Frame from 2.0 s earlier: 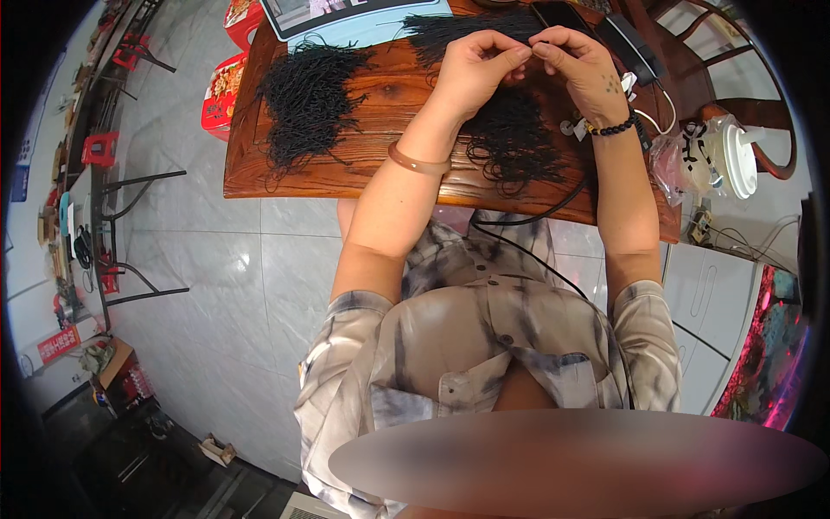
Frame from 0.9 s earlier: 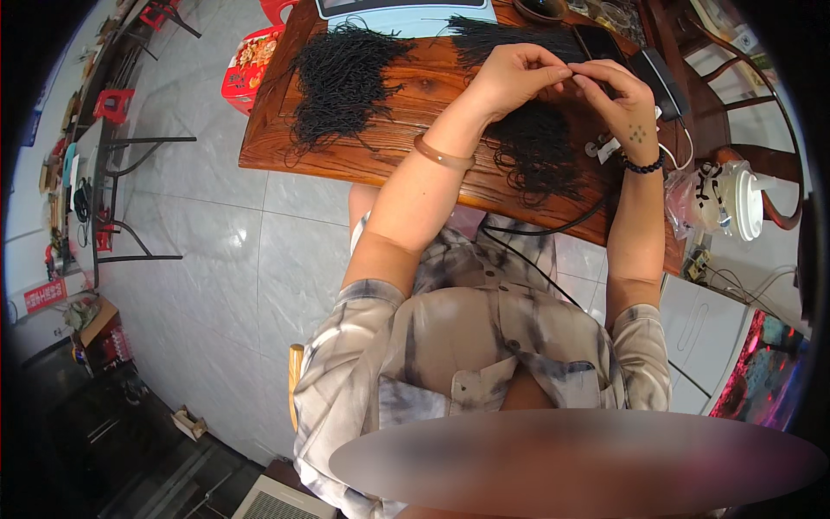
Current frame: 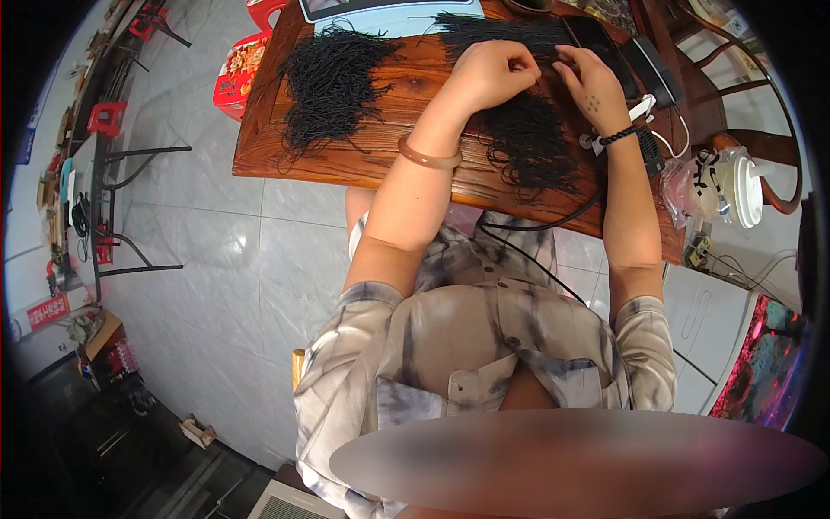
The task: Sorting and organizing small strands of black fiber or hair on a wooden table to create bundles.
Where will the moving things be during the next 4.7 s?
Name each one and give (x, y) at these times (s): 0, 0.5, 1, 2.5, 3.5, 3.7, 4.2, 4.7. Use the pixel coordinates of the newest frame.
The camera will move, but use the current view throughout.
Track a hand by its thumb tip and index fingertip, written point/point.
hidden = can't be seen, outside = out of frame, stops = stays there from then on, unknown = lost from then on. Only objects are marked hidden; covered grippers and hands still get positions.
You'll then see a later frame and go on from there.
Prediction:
thin black strand: hidden hidden (561, 65) (560, 60) (545, 31) (554, 29) (558, 40) (560, 56)
left hand: (533, 69)/(526, 63) (547, 93)/(542, 85) (551, 74)/(554, 58) (546, 62)/(544, 53) (494, 10)/(502, 7) (485, 10)/(493, 7) (530, 35)/(532, 31) (556, 64)/(553, 57)
right hand: (559, 63)/(560, 51) (567, 75)/(569, 73) (574, 67)/(576, 60) (572, 64)/(575, 56) (598, 56)/(590, 50) (620, 49)/(613, 43) (595, 54)/(591, 45) unknown

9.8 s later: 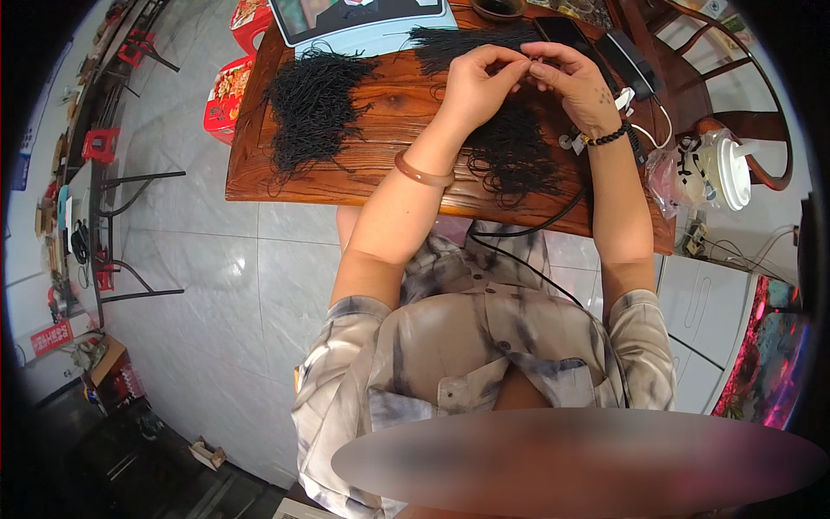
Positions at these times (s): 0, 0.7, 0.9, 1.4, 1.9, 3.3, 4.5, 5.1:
thin black strand: (532, 61) (545, 75) (540, 70) (533, 64) (534, 72) hidden hidden hidden
thin black strand: hidden hidden hidden hidden hidden (535, 67) (539, 33) (530, 58)
left hand: (526, 64)/(525, 62) (536, 84)/(530, 82) (535, 80)/(532, 77) (531, 70)/(529, 66) (530, 78)/(522, 76) (534, 77)/(539, 62) (469, 23)/(476, 21) (524, 65)/(523, 57)
right hand: (539, 60)/(528, 52) (558, 51)/(546, 52) (545, 59)/(539, 56) (544, 63)/(539, 57) (540, 68)/(541, 63) (546, 69)/(546, 61) (602, 45)/(598, 41) (539, 61)/(535, 52)

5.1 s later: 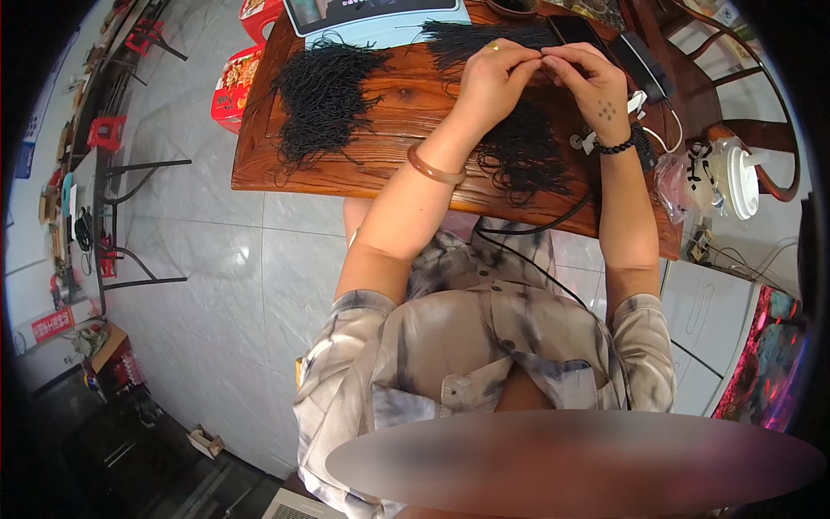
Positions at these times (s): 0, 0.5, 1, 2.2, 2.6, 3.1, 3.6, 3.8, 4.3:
thin black strand: (542, 56) (538, 61) (549, 57) (530, 52) (542, 66) (543, 64) (533, 60) (548, 76) (544, 71)
left hand: (536, 62)/(535, 54) (536, 68)/(537, 63) (544, 63)/(547, 56) (526, 53)/(529, 51) (538, 72)/(534, 66) (534, 66)/(531, 62) (529, 67)/(525, 61) (539, 82)/(538, 76) (538, 73)/(536, 66)
right hand: (551, 59)/(548, 50) (545, 63)/(543, 51) (557, 60)/(550, 49) (543, 59)/(539, 39) (553, 71)/(550, 60) (553, 66)/(552, 63) (542, 63)/(541, 58) (550, 80)/(556, 74) (539, 80)/(544, 75)

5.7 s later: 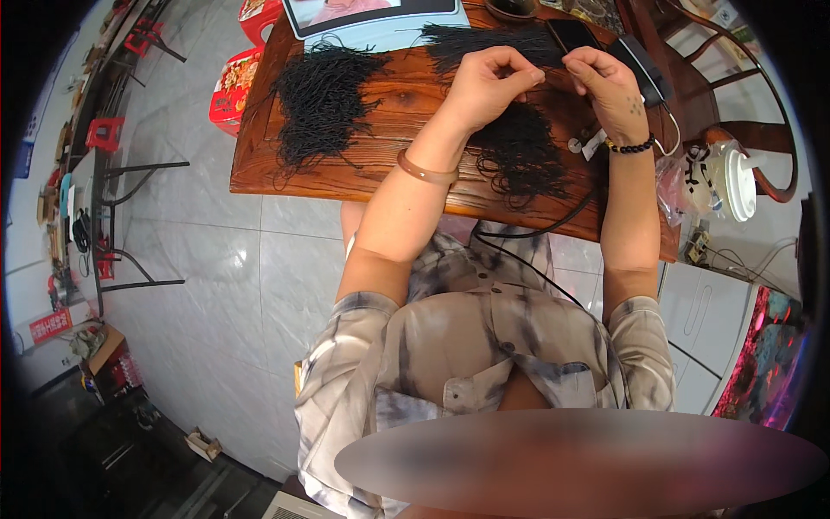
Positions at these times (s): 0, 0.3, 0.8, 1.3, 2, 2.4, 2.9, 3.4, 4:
thin black strand: (552, 69) (548, 74) (545, 68) (526, 91) hidden hidden hidden hidden hidden
thin black strand: hidden hidden hidden hidden (528, 56) (540, 61) (536, 71) (537, 69) (517, 47)
left hand: (539, 74)/(537, 78) (540, 79)/(541, 79) (540, 73)/(538, 72) (523, 91)/(516, 88) (497, 47)/(495, 42) (511, 51)/(512, 41) (536, 78)/(537, 62) (529, 66)/(527, 60) (490, 27)/(494, 26)
right hand: (573, 64)/(564, 60) (561, 72)/(557, 67) (555, 68)/(549, 60) (543, 73)/(541, 66) (555, 76)/(559, 75) (569, 72)/(574, 66) (545, 80)/(543, 68) (549, 78)/(546, 65) (547, 61)/(537, 55)

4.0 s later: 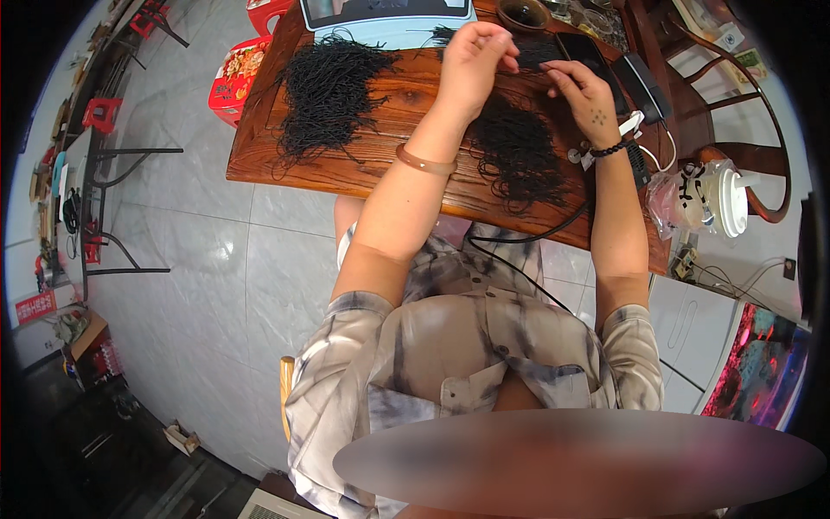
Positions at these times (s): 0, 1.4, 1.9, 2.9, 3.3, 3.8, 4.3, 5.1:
thin black strand: (527, 57) (560, 73) (560, 79) (545, 66) (545, 80) (550, 77) (550, 90) (551, 79)
left hand: (504, 35)/(507, 35) (547, 80)/(546, 77) (548, 86)/(545, 77) (541, 68)/(546, 69) (541, 84)/(539, 79) (538, 76)/(535, 70) (534, 93)/(540, 88) (545, 82)/(544, 74)
right hand: (554, 73)/(545, 66) (581, 72)/(572, 61) (577, 73)/(571, 64) (557, 73)/(552, 58) (559, 86)/(555, 73) (563, 82)/(557, 82) (554, 89)/(555, 84) (559, 81)/(553, 82)

